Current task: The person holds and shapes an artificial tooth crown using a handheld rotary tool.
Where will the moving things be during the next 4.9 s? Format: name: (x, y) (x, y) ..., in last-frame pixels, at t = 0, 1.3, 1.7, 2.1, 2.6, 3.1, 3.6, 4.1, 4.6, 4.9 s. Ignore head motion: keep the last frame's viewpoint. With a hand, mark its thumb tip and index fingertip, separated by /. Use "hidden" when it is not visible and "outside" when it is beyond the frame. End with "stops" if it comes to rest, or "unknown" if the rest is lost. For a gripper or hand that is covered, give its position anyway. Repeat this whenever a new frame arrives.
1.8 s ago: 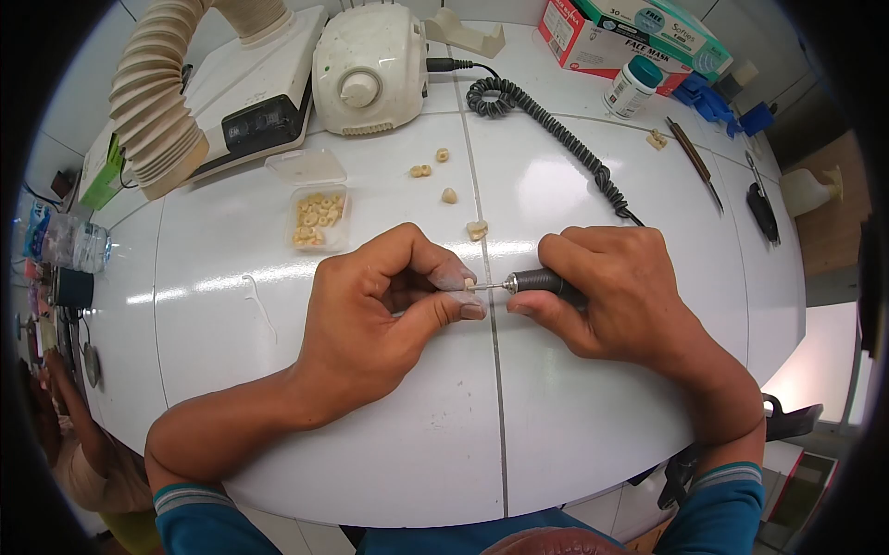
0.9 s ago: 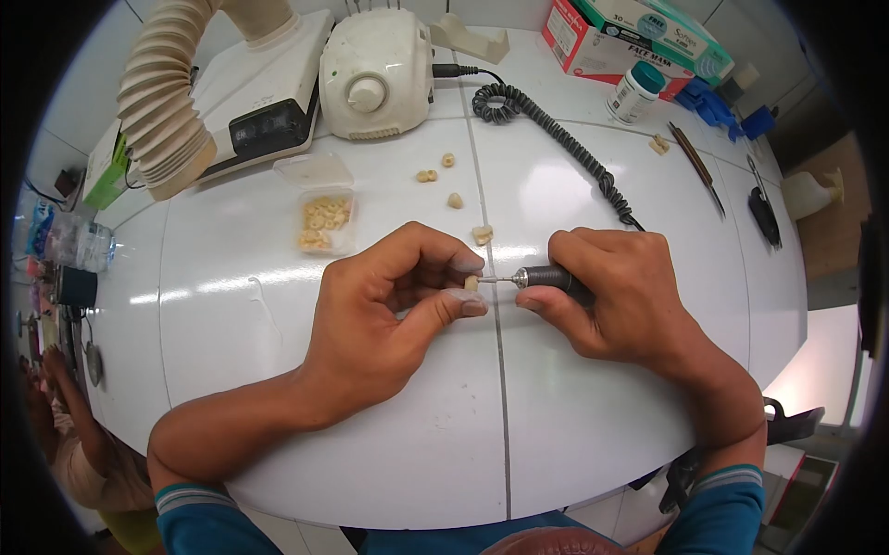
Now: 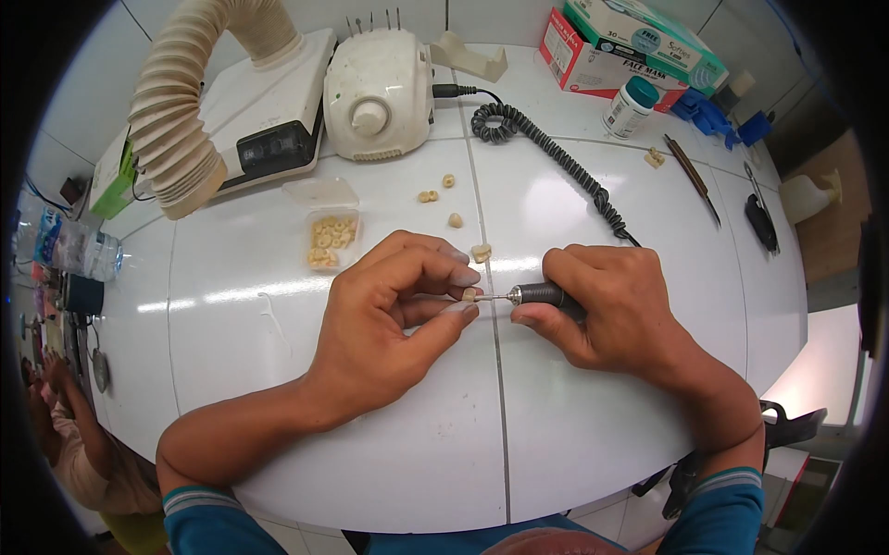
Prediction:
small ivory tooth crown: (469, 297) hidden (475, 304) (474, 300) (473, 303) (472, 304) (472, 304) (475, 308) stops

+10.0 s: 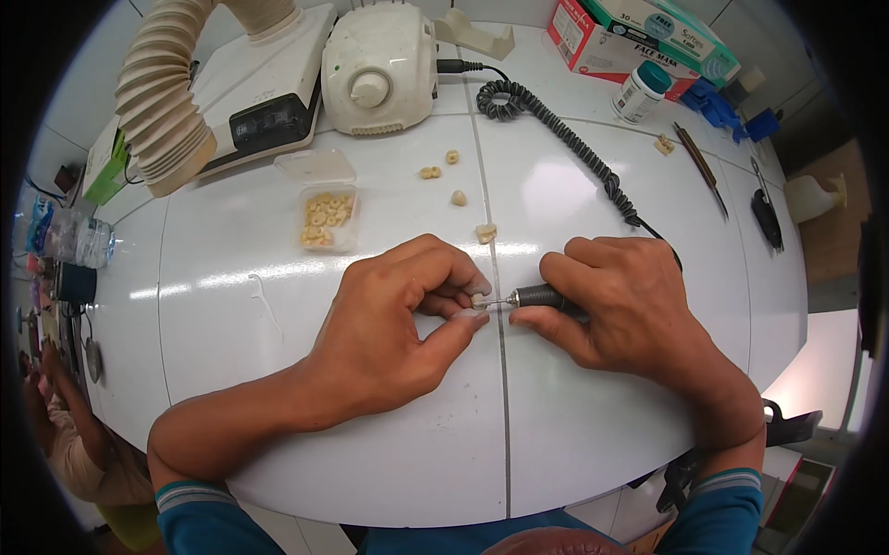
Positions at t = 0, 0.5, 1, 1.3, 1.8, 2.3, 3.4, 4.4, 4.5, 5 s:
small ivory tooth crown: (479, 301) (478, 303) (479, 302) (480, 302) (472, 293) (475, 285) (475, 278) (474, 286) stops
black corded rotary handpiece: (540, 296) (541, 290) (540, 296) (541, 292) (546, 287) (545, 287) (546, 276) (554, 274) (552, 275) (549, 281)
left hand: (473, 319)/(474, 295) (474, 319)/(474, 296) (474, 320)/(474, 297) (475, 320)/(475, 296) (472, 312)/(473, 282) (470, 309)/(476, 276) (476, 298)/(480, 262) (479, 308)/(472, 280) (479, 308)/(472, 280) (482, 313)/(470, 287)
right hand: (518, 318)/(571, 294) (517, 319)/(572, 294) (518, 317)/(572, 294) (518, 314)/(570, 292) (526, 309)/(574, 287) (519, 311)/(569, 285) (519, 303)/(561, 276) (526, 301)/(574, 286) (525, 302)/(574, 286) (522, 309)/(570, 286)

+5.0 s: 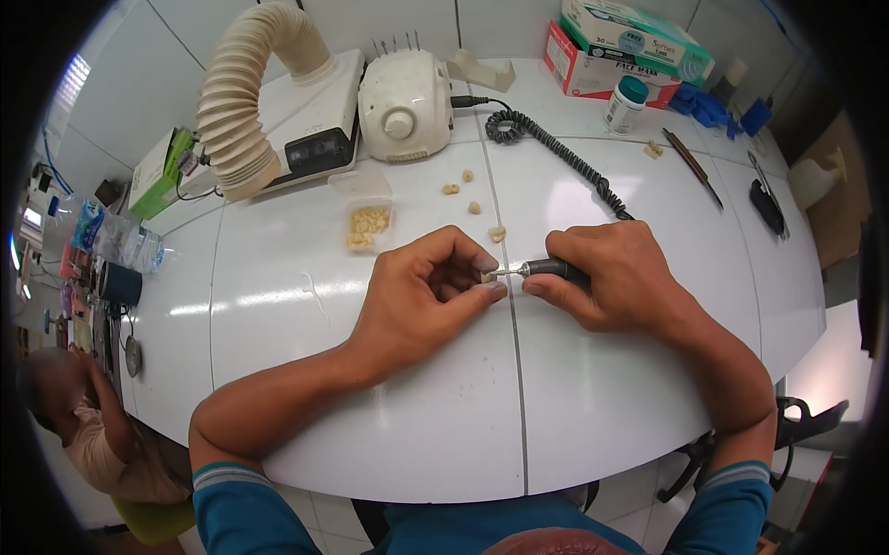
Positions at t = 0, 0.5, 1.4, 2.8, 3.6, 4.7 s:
left hand: (496, 295)/(485, 274) (499, 300)/(486, 276) (508, 306)/(487, 287) (508, 307)/(489, 290) (507, 310)/(490, 290) (500, 306)/(487, 286)

